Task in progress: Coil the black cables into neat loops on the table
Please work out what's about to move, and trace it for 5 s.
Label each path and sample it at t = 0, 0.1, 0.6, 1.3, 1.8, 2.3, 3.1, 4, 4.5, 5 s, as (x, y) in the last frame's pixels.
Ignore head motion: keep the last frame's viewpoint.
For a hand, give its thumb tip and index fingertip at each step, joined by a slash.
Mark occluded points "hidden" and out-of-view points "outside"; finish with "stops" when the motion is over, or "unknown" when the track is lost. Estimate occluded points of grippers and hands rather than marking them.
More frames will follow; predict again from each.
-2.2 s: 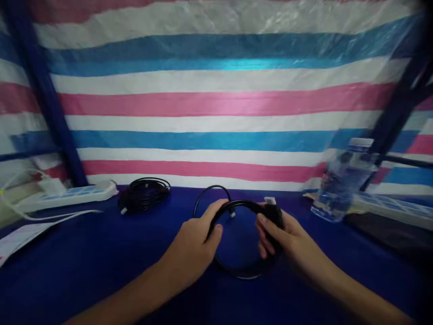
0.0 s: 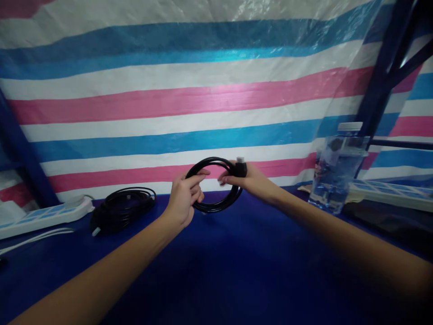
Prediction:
black cable with plugs: (215, 184) (213, 191) (219, 208) (233, 211) (228, 192) (219, 203) (219, 202) (219, 205) (217, 206) (236, 198)
left hand: (207, 173)/(209, 172) (200, 176)/(201, 174) (220, 184)/(216, 196) (231, 191)/(227, 184) (224, 184)/(229, 173) (218, 202)/(210, 206) (216, 200)/(213, 198) (214, 187)/(212, 195) (213, 194)/(210, 194) (228, 191)/(226, 189)
right hand: (222, 181)/(216, 168) (219, 184)/(217, 183) (220, 196)/(226, 199) (233, 187)/(224, 185) (228, 181)/(221, 178) (220, 200)/(221, 202) (231, 180)/(231, 202) (223, 195)/(224, 198) (226, 187)/(224, 203) (237, 186)/(237, 189)

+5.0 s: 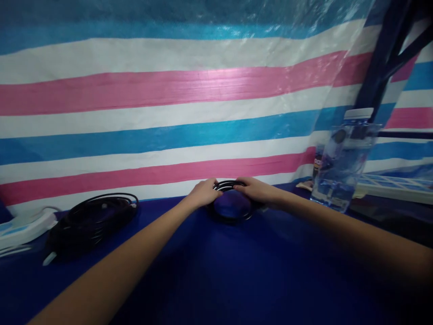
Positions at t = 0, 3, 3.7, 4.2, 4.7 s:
black cable with plugs: (231, 201) (220, 206) stops
black HDMI cable: (98, 217) (144, 114) (142, 103) (131, 80) (118, 52)
left hand: (221, 194)/(220, 191) (144, 83)/(142, 100) (149, 89)/(131, 91) unknown
right hand: (232, 187)/(232, 191) (147, 128)/(140, 125) (185, 83)/(167, 106) (184, 71)/(175, 97) (181, 109)/(173, 106)

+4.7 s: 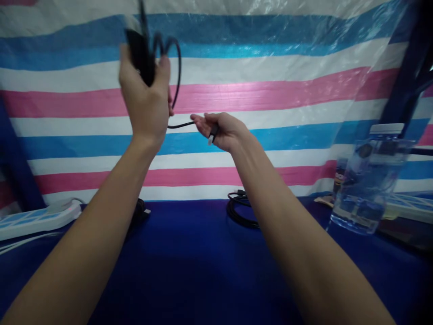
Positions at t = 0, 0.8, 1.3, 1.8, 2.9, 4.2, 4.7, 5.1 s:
black HDMI cable: (157, 68) (191, 140) (206, 124) (204, 128) (193, 133) (200, 135) (188, 135) (184, 133)
left hand: (178, 75)/(175, 85) (199, 124)/(195, 129) (218, 119)/(214, 123) (214, 131)/(210, 133) (176, 109)/(172, 114) (199, 120)/(198, 125) (193, 108)/(192, 117) (199, 113)/(198, 124)
right hand: (205, 117)/(199, 114) (206, 121)/(207, 120) (208, 102)/(202, 115) (204, 102)/(206, 117) (218, 113)/(217, 126) (206, 132)/(199, 133) (200, 137)/(201, 141) (190, 156)/(197, 156)

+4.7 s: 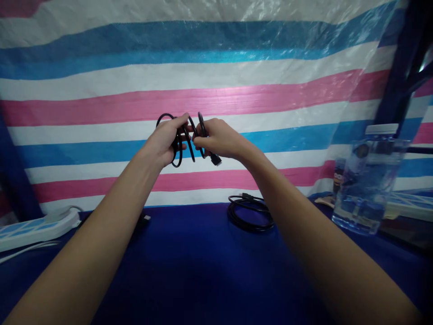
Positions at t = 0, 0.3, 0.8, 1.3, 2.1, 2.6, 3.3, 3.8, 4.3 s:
black HDMI cable: (187, 140) (183, 139) (199, 116) (204, 138) (213, 141) (220, 131) (207, 151) (203, 127) (196, 156)
left hand: (191, 114)/(190, 123) (197, 118)/(196, 129) (220, 144)/(217, 142) (197, 165)/(202, 154) (169, 107)/(175, 111) (180, 134)/(178, 136) (204, 141)/(199, 105) (198, 112)/(195, 113) (182, 129)/(190, 113)
right hand: (198, 142)/(199, 146) (190, 161)/(196, 160) (230, 96)/(198, 119) (202, 120)/(195, 124) (190, 118)/(192, 121) (187, 122)/(188, 124) (193, 148)/(213, 149) (209, 91)/(219, 102) (186, 132)/(191, 132)

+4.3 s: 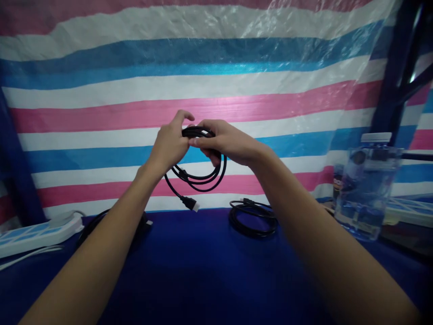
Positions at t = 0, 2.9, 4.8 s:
black HDMI cable: (198, 162) (166, 181) (216, 130)
left hand: (185, 137)/(193, 122) (198, 160)/(205, 167) (215, 120)/(224, 145)
right hand: (190, 141)/(195, 140) (193, 155)/(207, 158) unknown

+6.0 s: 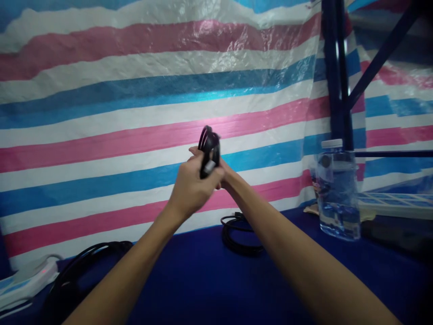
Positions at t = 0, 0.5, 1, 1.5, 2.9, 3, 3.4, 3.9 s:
black HDMI cable: (210, 152) (178, 155) (185, 177) (195, 172) (178, 160) (180, 165) (175, 161) (184, 163)
left hand: (221, 167)/(218, 174) (167, 142)/(157, 143) (182, 151)/(178, 147) (185, 154)/(179, 148) (169, 143)/(158, 150) (174, 151)/(164, 155) (168, 148)/(163, 150) (173, 152)/(174, 149)
right hand: (190, 149)/(193, 162) (189, 155)/(186, 128) (191, 162)/(184, 162) (197, 162)/(195, 160) (185, 136)/(182, 134) (184, 152)/(181, 144) (188, 150)/(195, 157) (197, 143)/(196, 146)

